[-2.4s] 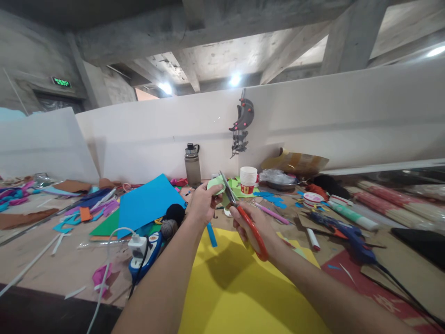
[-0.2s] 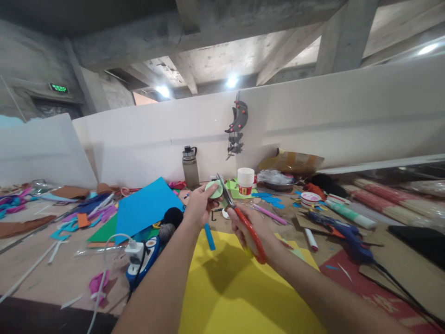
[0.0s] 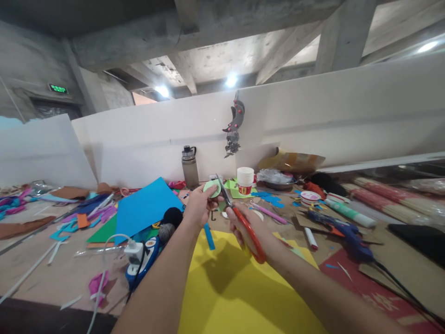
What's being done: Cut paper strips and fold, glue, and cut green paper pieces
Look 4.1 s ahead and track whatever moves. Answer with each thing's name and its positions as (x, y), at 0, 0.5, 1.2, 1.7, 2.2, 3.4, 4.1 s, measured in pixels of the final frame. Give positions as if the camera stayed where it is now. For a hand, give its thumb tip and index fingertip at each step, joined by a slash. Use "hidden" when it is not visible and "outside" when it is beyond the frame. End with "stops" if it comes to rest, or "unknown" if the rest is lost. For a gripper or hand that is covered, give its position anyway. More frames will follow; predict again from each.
light green paper sheet: (217, 191) (219, 197) (220, 199) (220, 200) stops

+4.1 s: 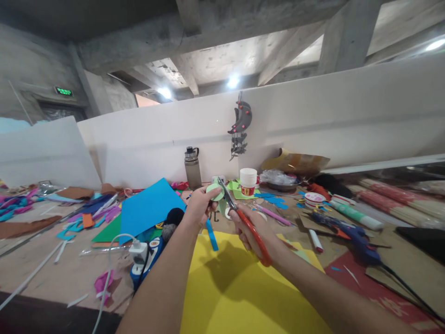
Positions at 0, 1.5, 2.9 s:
light green paper sheet: (222, 203) (230, 224) (230, 224)

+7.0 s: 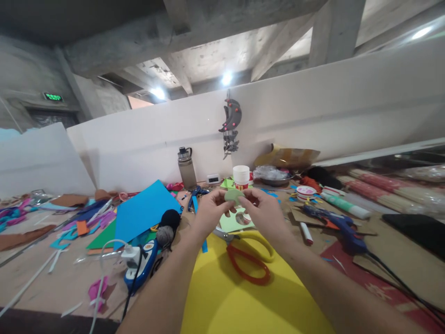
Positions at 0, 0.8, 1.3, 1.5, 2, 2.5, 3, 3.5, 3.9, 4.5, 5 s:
light green paper circle: (234, 196) (234, 196) (232, 195) (232, 195) (232, 195) (231, 194) (233, 192) (234, 195) (234, 192) (218, 190) (218, 192)
blue hot glue gun: (341, 226) (341, 226) (341, 226) (341, 226) (341, 226) (341, 226) (341, 226) (341, 226) (341, 226) (327, 216) (338, 208)
left hand: (237, 201)/(236, 200) (235, 198)/(230, 198) (230, 192)/(230, 198) (229, 191)/(229, 198) (229, 193)/(226, 193) (229, 194)/(225, 192) (239, 203)/(233, 184) (242, 204)/(239, 187) (240, 201)/(237, 186) (226, 195)/(223, 184) (225, 198)/(221, 187)
right hand: (237, 197)/(236, 198) (237, 196)/(235, 197) (237, 193)/(240, 200) (239, 190)/(237, 198) (239, 190)/(234, 194) (236, 192)/(234, 196) (235, 192)/(234, 197) (235, 192)/(235, 198) (237, 193)/(236, 199) (326, 221)/(343, 226) (339, 216)/(353, 224)

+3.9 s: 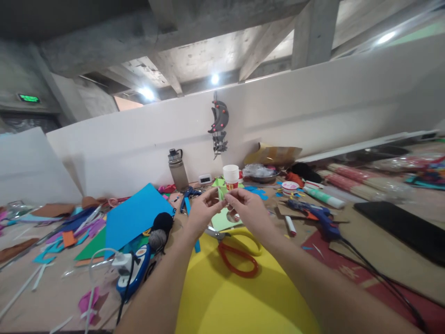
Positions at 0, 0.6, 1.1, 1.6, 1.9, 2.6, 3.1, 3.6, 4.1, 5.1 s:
light green paper circle: (222, 193) (208, 192) (208, 194) (206, 194) (207, 195) (212, 197) stops
blue hot glue gun: (318, 215) (307, 209) (316, 201) (269, 176) (245, 188) (243, 194) (243, 193) (245, 193) (246, 192) (249, 192)
left hand: (228, 201)/(225, 186) (215, 196)/(212, 186) (215, 199)/(211, 189) (213, 198)/(211, 193) (214, 199)/(213, 195) (219, 201)/(217, 194) (212, 194)/(212, 191) stops
right hand: (225, 194)/(224, 199) (307, 213)/(321, 217) (317, 208)/(329, 215) (256, 195)/(257, 194) (245, 203)/(244, 205) (242, 206)/(239, 205) (243, 206)/(241, 205) (244, 207)/(243, 207) (244, 207)/(245, 209) (247, 207)/(244, 205)

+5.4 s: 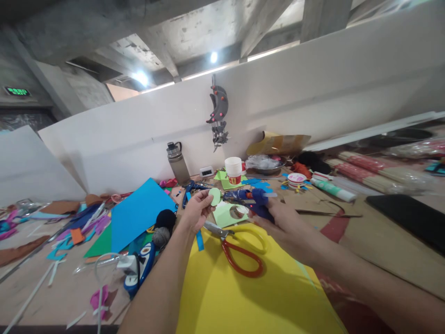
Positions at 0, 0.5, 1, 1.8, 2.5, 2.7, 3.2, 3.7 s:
light green paper circle: (215, 197) (215, 196) (215, 197) (214, 195) (230, 200) (239, 206) (236, 205) (231, 204)
blue hot glue gun: (255, 198) (255, 198) (255, 197) (256, 201) (266, 184) (259, 185) stops
left hand: (214, 195)/(212, 191) (215, 195)/(213, 191) (215, 195)/(212, 192) (213, 194)/(210, 192) (230, 201)/(223, 195) (240, 207)/(232, 203) (238, 204)/(238, 206) (230, 198)/(228, 200)
right hand: (252, 211)/(252, 212) (252, 211)/(252, 212) (253, 211)/(250, 210) (255, 213)/(253, 215) (247, 192)/(256, 190) (242, 201)/(250, 193) (240, 203)/(248, 197) (246, 196)/(253, 198)

